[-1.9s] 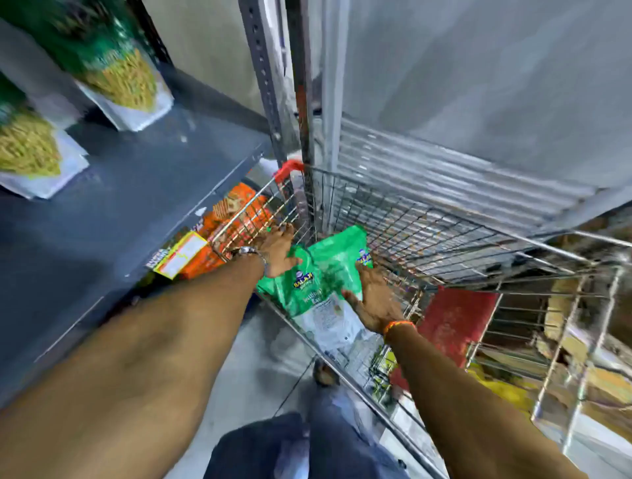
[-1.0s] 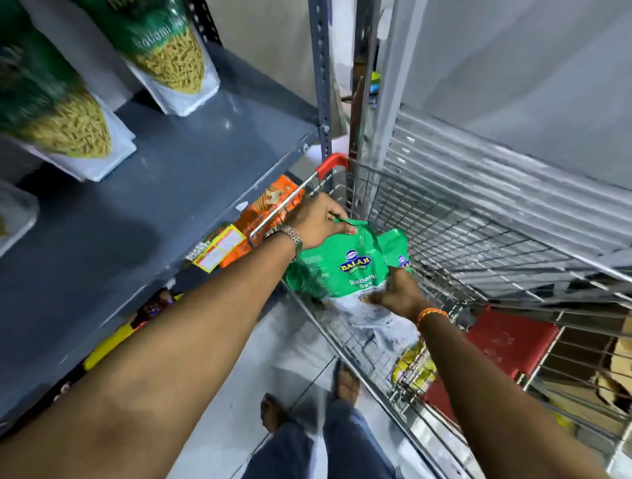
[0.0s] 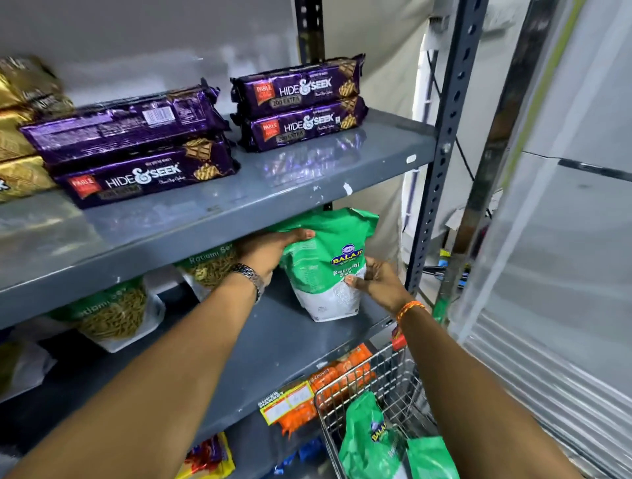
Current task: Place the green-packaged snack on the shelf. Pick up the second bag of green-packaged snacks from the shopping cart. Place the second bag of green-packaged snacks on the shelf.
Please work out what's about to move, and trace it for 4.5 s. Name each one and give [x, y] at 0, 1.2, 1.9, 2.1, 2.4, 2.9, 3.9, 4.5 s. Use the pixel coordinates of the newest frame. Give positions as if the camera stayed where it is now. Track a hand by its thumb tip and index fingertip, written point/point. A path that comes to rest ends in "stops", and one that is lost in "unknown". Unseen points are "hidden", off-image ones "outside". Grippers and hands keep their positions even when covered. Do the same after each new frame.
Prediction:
green Balaji Ratlami Sev bag: [432, 460] [432, 460] [432, 460] outside outside [494, 472] [210, 320] [233, 316]
left hand: [313, 233]/[307, 223] [285, 282]/[307, 280] [396, 404]/[397, 408] [422, 440]/[422, 443] [421, 449]/[414, 460] [433, 424]/[436, 430] [164, 291]/[156, 294] [169, 314]/[214, 311]
right hand: [350, 283]/[346, 267] [353, 321]/[344, 275] outside/[489, 463] outside outside outside [243, 357]/[260, 312] [285, 380]/[273, 339]

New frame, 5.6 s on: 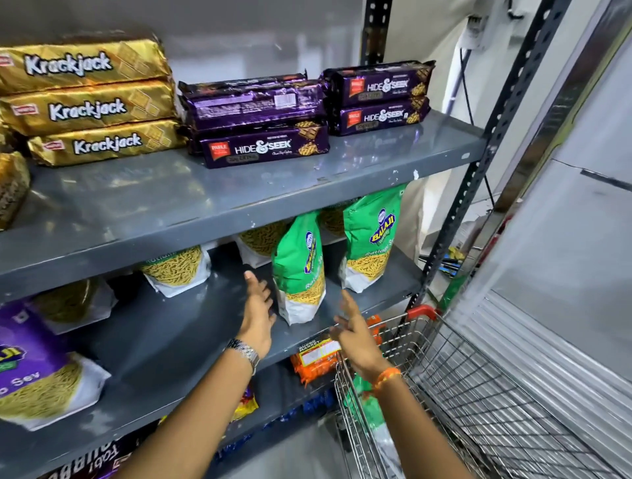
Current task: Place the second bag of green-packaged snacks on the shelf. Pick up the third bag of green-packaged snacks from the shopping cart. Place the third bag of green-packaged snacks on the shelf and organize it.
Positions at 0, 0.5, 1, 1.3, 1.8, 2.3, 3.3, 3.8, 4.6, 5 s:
green Balaji Ratlami Sev bag: [373, 423] [390, 409] [376, 408] [388, 421] [429, 398] [278, 339] [210, 302] [219, 307] [203, 309] [195, 304]
left hand: [248, 281]/[268, 285] [398, 358]/[391, 366] [377, 394]/[387, 399] [385, 387]/[392, 390] [404, 356]/[401, 366] [224, 313]/[233, 315] [153, 315]/[150, 302] [132, 320]/[165, 311] [157, 339]/[155, 320] [185, 319]/[160, 303]
right hand: [349, 339]/[348, 299] [423, 438]/[429, 402] [404, 441]/[408, 413] [415, 466]/[415, 436] [452, 463]/[447, 415] [291, 366]/[288, 351] [233, 359]/[244, 302] [262, 345]/[240, 321] [245, 324]/[241, 285] [231, 333]/[235, 286]

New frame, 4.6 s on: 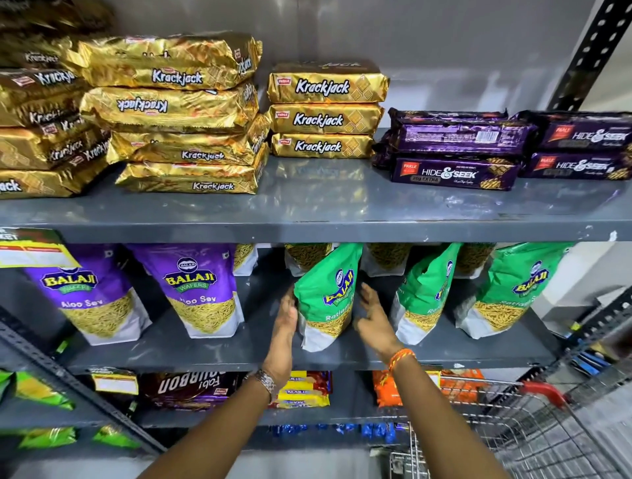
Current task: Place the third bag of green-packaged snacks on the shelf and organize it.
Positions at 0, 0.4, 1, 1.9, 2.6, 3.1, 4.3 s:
green Balaji Ratlami Sev bag: [425, 294] [425, 294] [425, 294] [418, 288] [410, 284] stops
green Balaji Ratlami Sev bag: [327, 296] [322, 290] [319, 288] [315, 283] [299, 282] [294, 284] [294, 284]
left hand: [302, 306]/[298, 291] [325, 298]/[304, 279] [313, 275]/[303, 266] [323, 330]/[294, 293] [310, 329]/[285, 295] [392, 357]/[366, 302] [418, 324]/[388, 290]
right hand: [359, 323]/[362, 287] [345, 326]/[357, 287] [343, 331]/[359, 297] [402, 329]/[438, 301] [381, 319]/[428, 304] [476, 314]/[536, 311] [481, 320]/[529, 302]

